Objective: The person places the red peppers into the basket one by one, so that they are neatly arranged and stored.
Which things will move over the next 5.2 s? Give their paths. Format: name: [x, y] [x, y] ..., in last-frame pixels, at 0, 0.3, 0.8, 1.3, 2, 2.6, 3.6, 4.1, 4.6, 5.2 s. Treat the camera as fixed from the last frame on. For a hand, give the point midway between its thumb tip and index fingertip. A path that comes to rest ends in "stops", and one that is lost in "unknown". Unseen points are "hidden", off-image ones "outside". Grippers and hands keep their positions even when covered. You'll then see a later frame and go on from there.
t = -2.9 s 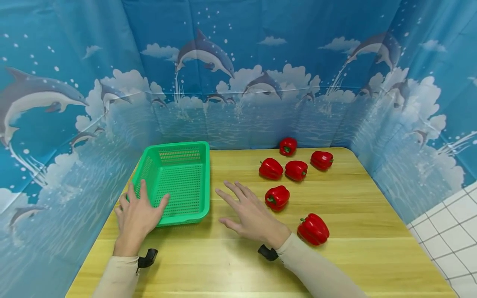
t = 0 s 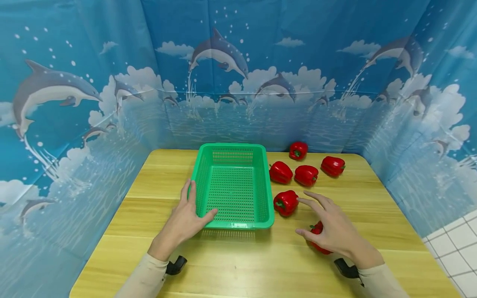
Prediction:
red bell pepper: [322, 238] [322, 238] [322, 237] [321, 225] [317, 205] [298, 182] [257, 161] [241, 158] [226, 156] [219, 161]
right hand: [304, 215] [315, 221] [317, 231] [318, 222] [316, 202] [300, 179] [260, 162] [243, 157] [228, 155] [223, 159]

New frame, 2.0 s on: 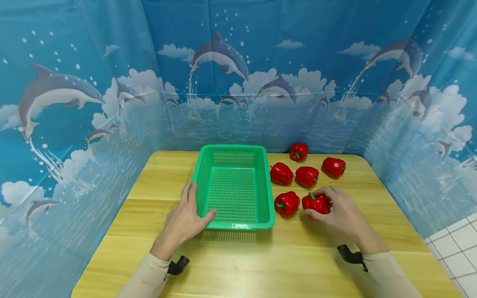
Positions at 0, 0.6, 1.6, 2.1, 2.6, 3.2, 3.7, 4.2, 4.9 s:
red bell pepper: [317, 205] [298, 183] [258, 162] [242, 159] [227, 157] [219, 162] [217, 164] stops
right hand: [317, 203] [300, 180] [260, 163] [244, 158] [229, 156] [224, 160] [222, 162] [224, 163] [228, 157]

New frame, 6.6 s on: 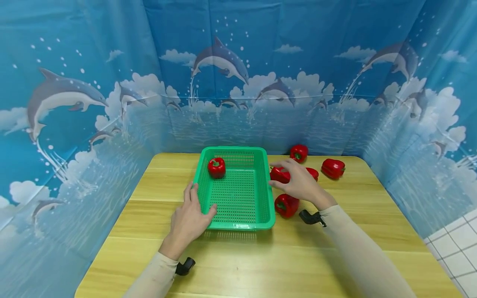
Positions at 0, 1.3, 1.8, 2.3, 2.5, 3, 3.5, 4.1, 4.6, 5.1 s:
red bell pepper: [287, 205] [287, 205] [287, 205] [286, 205] [286, 206] [287, 204] [289, 201] [289, 191] [285, 179] [274, 169]
right hand: [277, 175] [288, 206] [288, 208] [288, 208] [287, 207] [288, 207] [290, 204] [291, 192] [289, 179] [278, 169]

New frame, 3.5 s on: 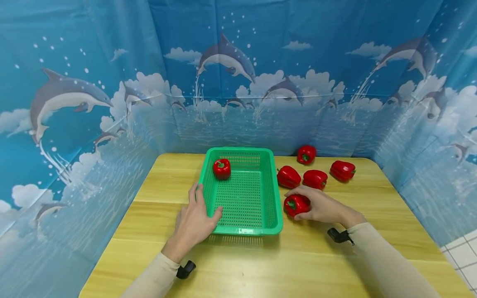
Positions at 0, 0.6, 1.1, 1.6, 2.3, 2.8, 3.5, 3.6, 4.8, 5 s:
red bell pepper: [297, 205] [297, 195] [294, 183] [282, 173] [266, 170] [257, 166] [244, 161] [243, 160] [241, 164] [241, 164]
right hand: [298, 207] [299, 195] [297, 182] [285, 172] [269, 168] [261, 164] [248, 157] [247, 156] [245, 160] [245, 160]

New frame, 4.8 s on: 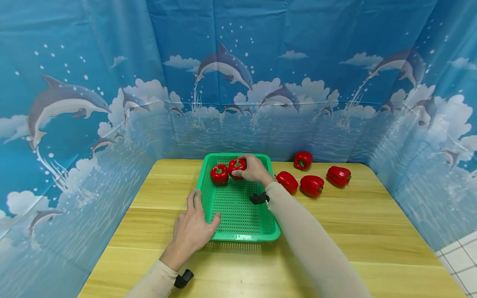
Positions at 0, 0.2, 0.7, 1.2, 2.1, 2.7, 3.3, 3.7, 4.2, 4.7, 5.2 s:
right hand: [242, 165] [243, 166] [244, 170] [244, 169] [254, 165] [268, 168] [281, 169] [286, 172] [287, 175] stops

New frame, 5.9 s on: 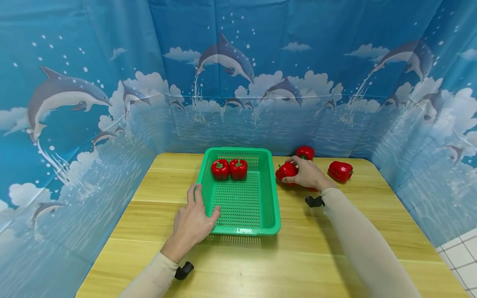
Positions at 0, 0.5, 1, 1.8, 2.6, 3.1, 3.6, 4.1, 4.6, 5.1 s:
red bell pepper: [287, 174] [288, 170] [287, 166] [283, 161] [274, 158] [263, 159] [250, 159] [238, 164] [231, 169] [227, 172]
right hand: [292, 170] [293, 168] [294, 166] [288, 158] [278, 157] [268, 157] [254, 158] [242, 163] [236, 167] [232, 172]

